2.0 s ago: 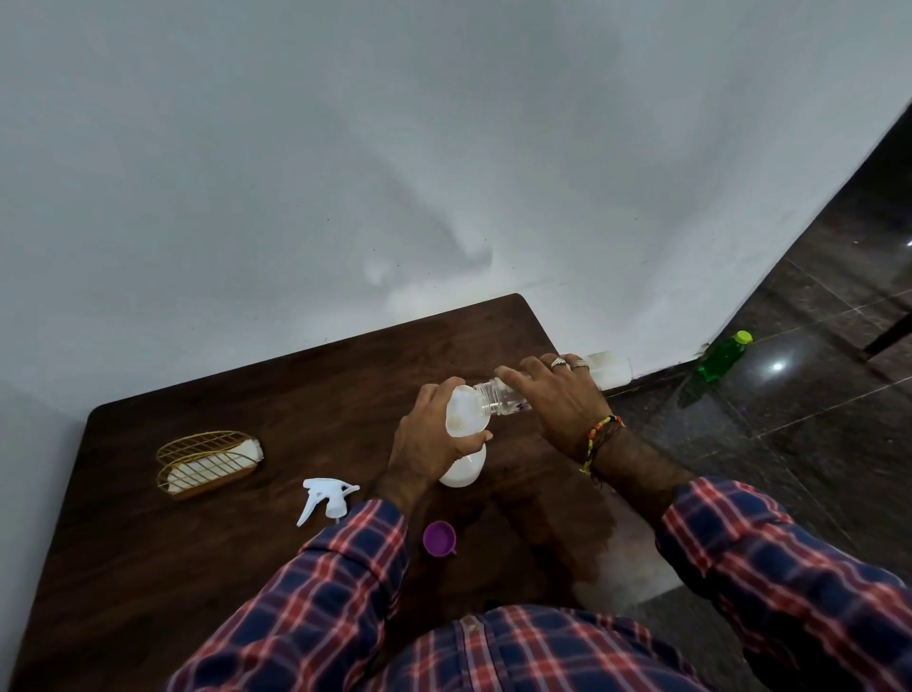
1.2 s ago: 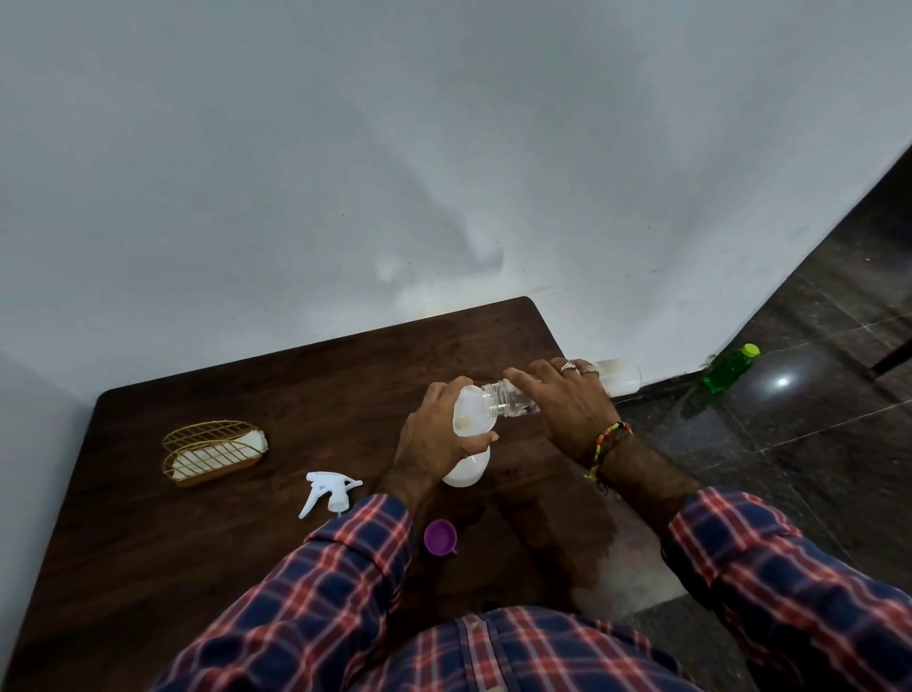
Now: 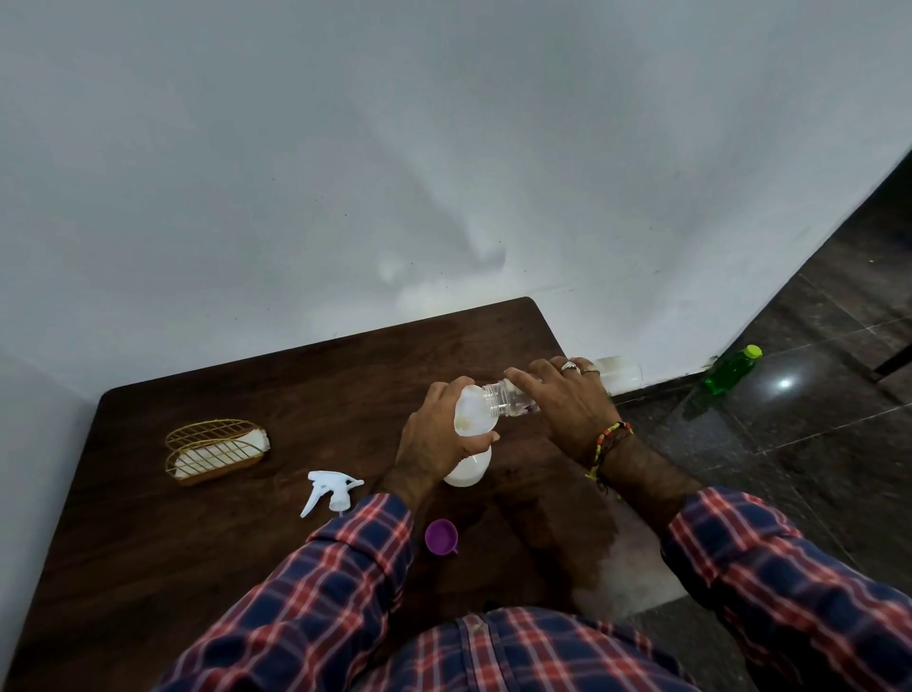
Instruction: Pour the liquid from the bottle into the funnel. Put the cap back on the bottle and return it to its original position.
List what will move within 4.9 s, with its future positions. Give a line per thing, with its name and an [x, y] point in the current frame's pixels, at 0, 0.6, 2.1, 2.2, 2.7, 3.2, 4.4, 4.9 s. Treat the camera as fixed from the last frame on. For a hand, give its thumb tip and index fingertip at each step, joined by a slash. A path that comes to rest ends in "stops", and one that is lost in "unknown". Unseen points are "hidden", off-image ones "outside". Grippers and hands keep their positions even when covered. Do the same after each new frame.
clear bottle with printed label: [559, 388] [558, 387] [567, 460] [567, 468] [539, 500] [458, 530] [597, 482] [591, 466]
purple bottle cap: [442, 537] [442, 537] [442, 537] [448, 533] [458, 522] [401, 486] [579, 401] [580, 386]
left hand: [497, 432]/[468, 378] [496, 431]/[468, 378] [437, 501]/[434, 487] [469, 542]/[453, 500] [482, 523]/[472, 501] [424, 471]/[407, 451] [564, 414]/[562, 369] [542, 384]/[521, 349]
right hand: [550, 416]/[515, 376] [552, 416]/[514, 375] [548, 448]/[571, 422] [545, 460]/[572, 429] [511, 503]/[530, 454] [427, 541]/[444, 478] [551, 455]/[577, 396] [551, 439]/[576, 387]

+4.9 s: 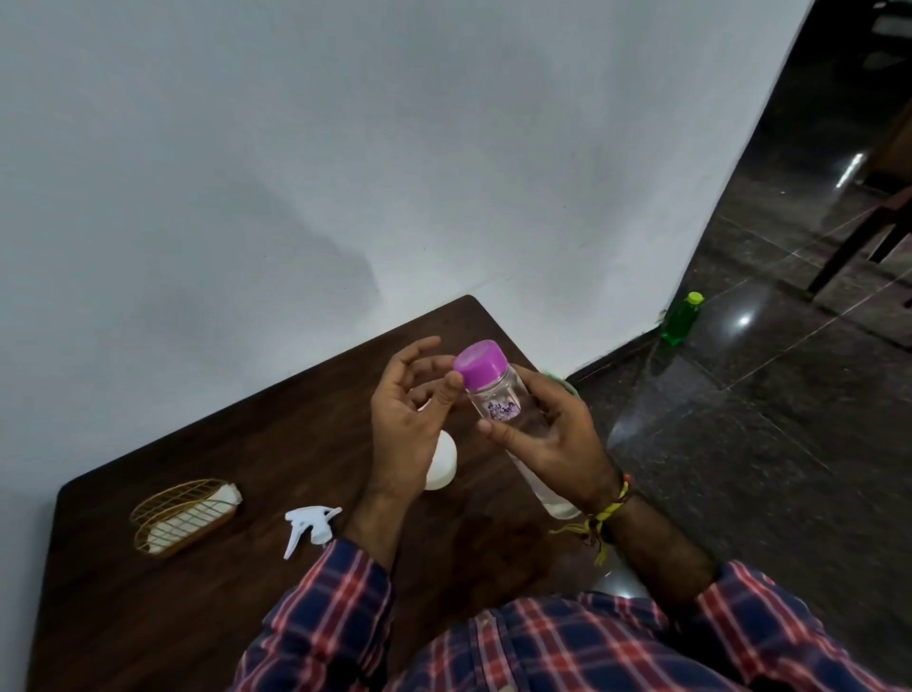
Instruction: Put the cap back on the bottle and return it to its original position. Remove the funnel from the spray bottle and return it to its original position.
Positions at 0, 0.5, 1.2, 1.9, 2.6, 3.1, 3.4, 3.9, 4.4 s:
clear bottle with printed label: [523, 434] [536, 430] [520, 434] [475, 458] [263, 486] [143, 432] [133, 442] [139, 440] [143, 443]
purple bottle cap: [480, 362] [499, 359] [480, 361] [408, 408] [187, 442] [102, 395] [89, 413] stops
left hand: [458, 370]/[437, 342] [469, 365]/[457, 337] [483, 378]/[463, 343] [440, 400]/[416, 376] [249, 605]/[187, 592] [250, 646]/[183, 611] [250, 643]/[184, 611] [247, 643]/[182, 609] [242, 631]/[191, 607]
right hand: [481, 419]/[496, 366] [495, 409]/[512, 357] [478, 420]/[487, 369] [431, 452]/[451, 401] [206, 489]/[237, 435] [108, 435]/[130, 404] [99, 445]/[118, 412] [119, 455]/[143, 410] [236, 506]/[237, 487]

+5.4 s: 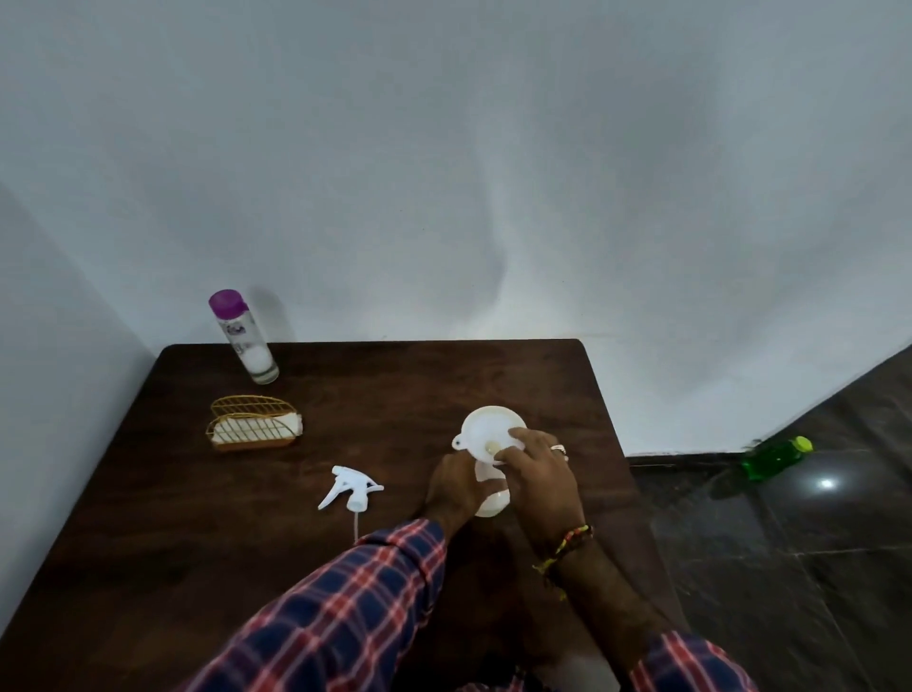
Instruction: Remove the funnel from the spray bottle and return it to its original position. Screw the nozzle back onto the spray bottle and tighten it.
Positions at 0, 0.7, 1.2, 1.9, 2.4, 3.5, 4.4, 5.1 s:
white plastic funnel: [492, 434] [498, 436] [507, 436] [460, 381] [370, 376] [366, 359] stops
white trigger spray nozzle with tube: [352, 485] [352, 485] [352, 485] [352, 485] [352, 485] [342, 480] [567, 323] [666, 362]
left hand: [506, 481]/[487, 455] [504, 483]/[480, 458] [506, 484]/[480, 459] [371, 456]/[361, 441] [289, 549]/[280, 486] [284, 543]/[277, 489] [459, 454]/[457, 443] [500, 439]/[504, 424]
right hand: [505, 486]/[499, 467] [500, 489]/[503, 469] [510, 481]/[512, 472] [477, 399]/[476, 399] [376, 380]/[382, 379] [334, 493]/[365, 469] [549, 328]/[564, 318] [651, 360]/[656, 343]

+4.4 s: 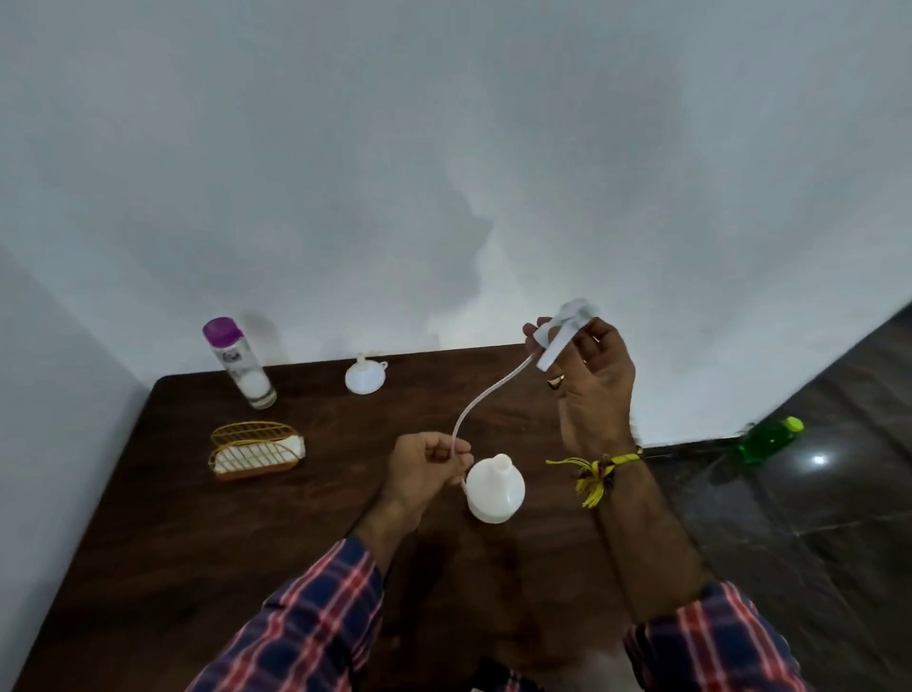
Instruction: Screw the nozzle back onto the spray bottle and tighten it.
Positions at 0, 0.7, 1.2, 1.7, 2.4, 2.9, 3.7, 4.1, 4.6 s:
white trigger spray nozzle with tube: [566, 327] [664, 357] [614, 381] [510, 450] [506, 459] [501, 460] [507, 462] [513, 460] [506, 458]
left hand: [469, 463]/[466, 452] [507, 444]/[510, 429] [517, 479]/[502, 421] [516, 479]/[503, 459] [508, 477]/[500, 462] [509, 486]/[500, 461] [510, 492]/[484, 447] [516, 483]/[490, 446] [513, 482]/[495, 453]
right hand: [551, 334]/[563, 323] [649, 357]/[651, 340] [596, 385]/[598, 369] [504, 457]/[504, 442] [492, 478]/[502, 462] [500, 467]/[498, 451] [497, 470]/[488, 462] [497, 465]/[501, 456] [498, 465]/[501, 454]

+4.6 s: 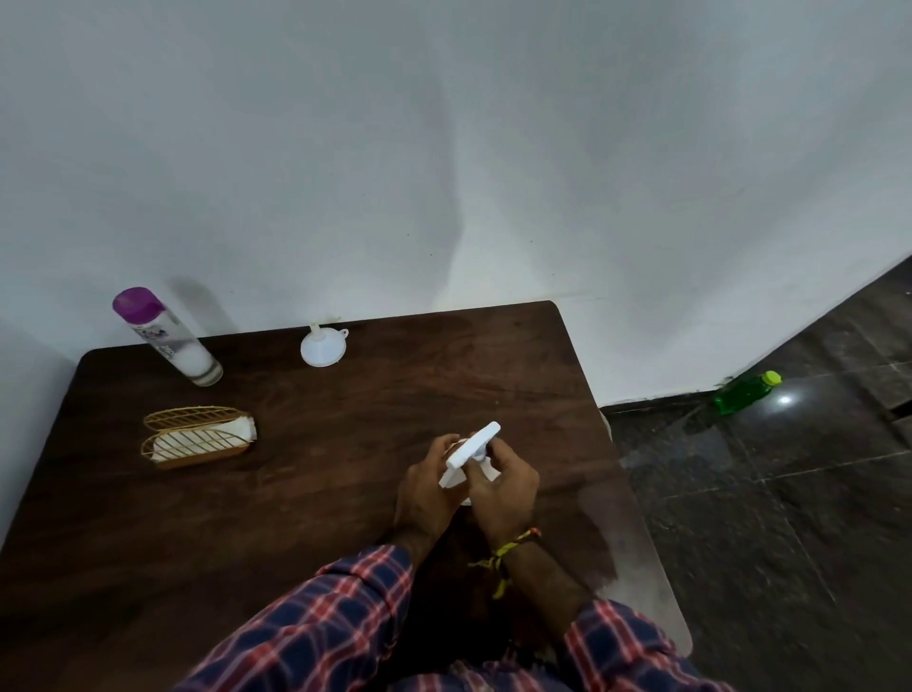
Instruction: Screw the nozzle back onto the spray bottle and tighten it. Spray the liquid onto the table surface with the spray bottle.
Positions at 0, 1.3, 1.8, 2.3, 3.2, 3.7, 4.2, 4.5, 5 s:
white spray bottle body: [463, 481] hidden hidden [438, 563] [450, 666] [496, 622] [539, 586] [561, 599] [574, 599]
white trigger spray nozzle with tube: [473, 447] hidden hidden [424, 457] [366, 556] [429, 492] [482, 459] [485, 480] [517, 465]

